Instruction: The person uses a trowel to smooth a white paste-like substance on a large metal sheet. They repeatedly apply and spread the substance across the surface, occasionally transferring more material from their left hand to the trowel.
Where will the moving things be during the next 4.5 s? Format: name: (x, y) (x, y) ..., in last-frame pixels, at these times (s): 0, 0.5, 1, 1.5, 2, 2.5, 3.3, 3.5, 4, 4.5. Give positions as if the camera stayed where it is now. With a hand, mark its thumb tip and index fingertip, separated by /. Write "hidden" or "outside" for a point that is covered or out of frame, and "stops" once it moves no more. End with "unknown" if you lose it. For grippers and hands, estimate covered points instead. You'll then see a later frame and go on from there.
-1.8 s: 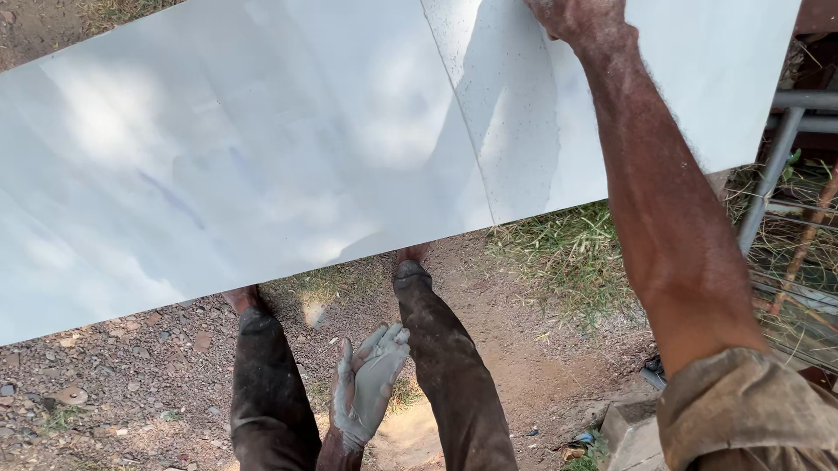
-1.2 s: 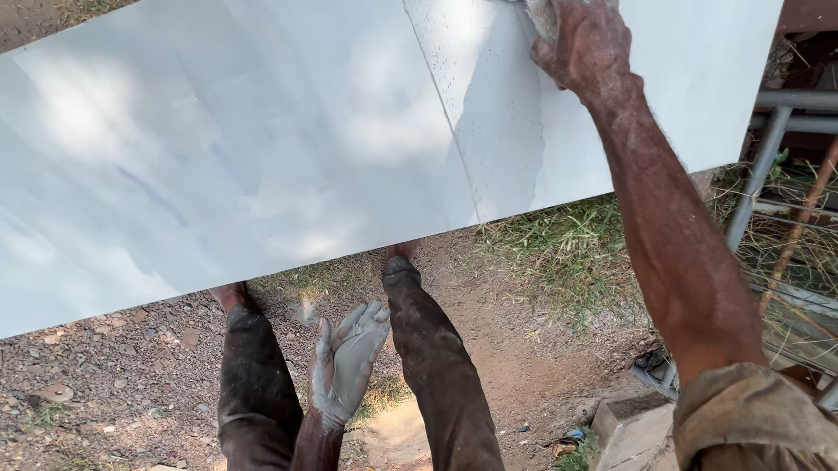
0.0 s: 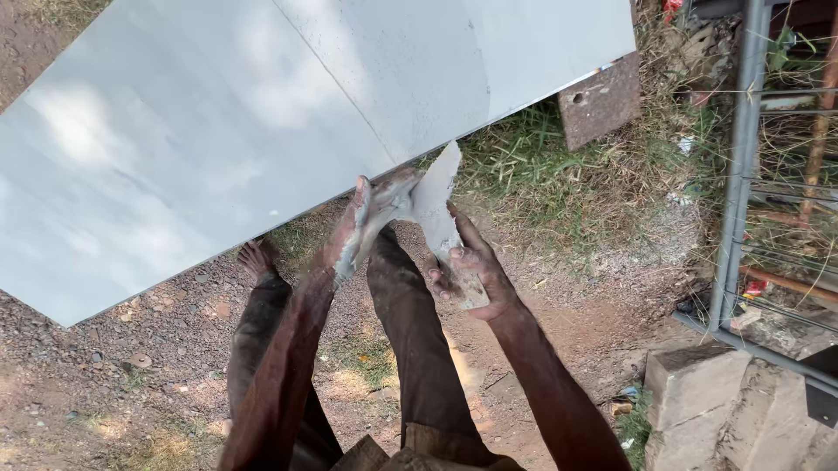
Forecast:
paste-covered flat trowel: (440, 216) (455, 229) hidden hidden hidden (484, 17) (398, 216) (355, 244) (378, 148) outside
left hand: (343, 200)/(378, 154) (390, 209)/(406, 199) (290, 282)/(329, 263) (304, 274)/(348, 259) (300, 267)/(345, 250) (296, 250)/(343, 231) (363, 186)/(403, 178) (337, 198)/(381, 173) (179, 209)/(240, 163) (265, 314)/(309, 288)
right hand: (459, 253)/(449, 209) (521, 247)/(456, 239) outside outside outside (489, 87)/(490, 11) (408, 269)/(405, 212) (374, 306)/(361, 248) (387, 193)/(381, 135) outside

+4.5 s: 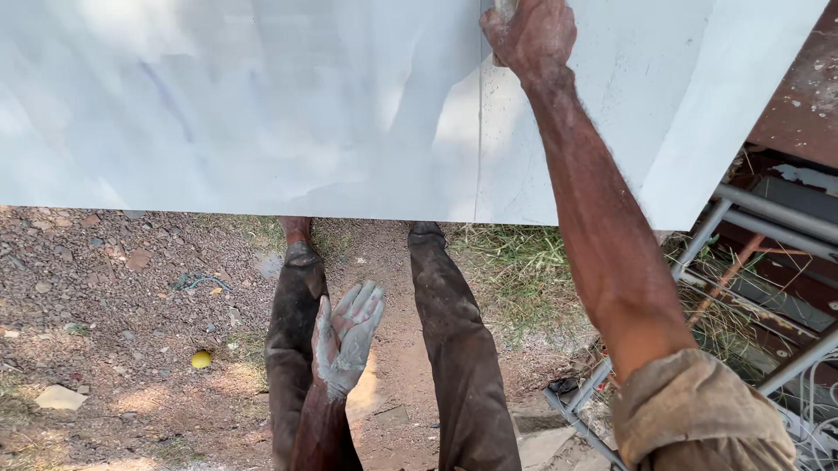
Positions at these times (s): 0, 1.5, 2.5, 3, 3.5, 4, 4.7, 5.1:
paste-covered flat trowel: (503, 10) (492, 123) (554, 310) (516, 278) (580, 340) (681, 33) (658, 50) (647, 58)
left hand: (320, 298)/(360, 283) (305, 278)/(355, 261) (434, 238)/(490, 219) (395, 226)/(481, 186) (514, 243)/(539, 224) (389, 285)/(409, 273) (379, 291)/(403, 282) (385, 285)/(410, 275)
right hand: (490, 14)/(513, 14) (472, 167)/(500, 123) (539, 371)/(543, 314) (519, 322)/(529, 262) (659, 370)/(578, 344) (671, 48)/(694, 33) (640, 51)/(669, 23) (630, 90)/(667, 52)

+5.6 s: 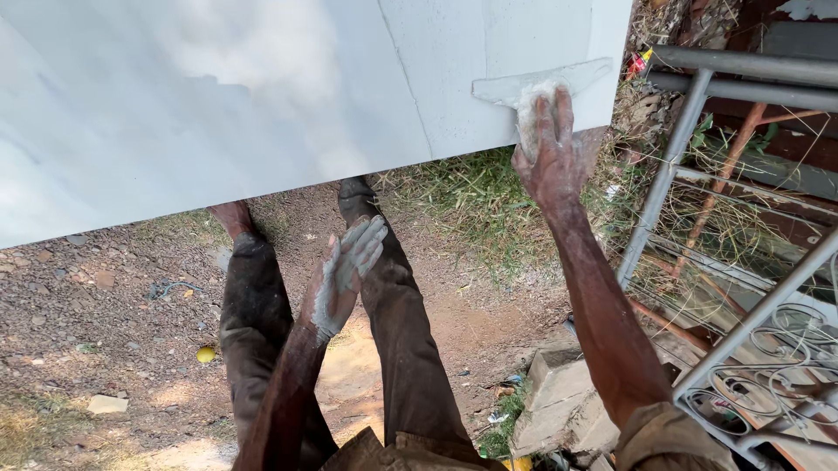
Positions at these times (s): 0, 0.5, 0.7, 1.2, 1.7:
paste-covered flat trowel: (538, 97) (477, 178) (441, 223) (445, 183) outside
left hand: (330, 236)/(366, 220) (368, 184)/(394, 180) (407, 152)/(446, 154) (255, 145)/(334, 107) (259, 295)/(307, 270)
right hand: (520, 146)/(547, 90) (466, 228)/(491, 178) (434, 276)/(457, 224) (443, 222)/(447, 165) outside

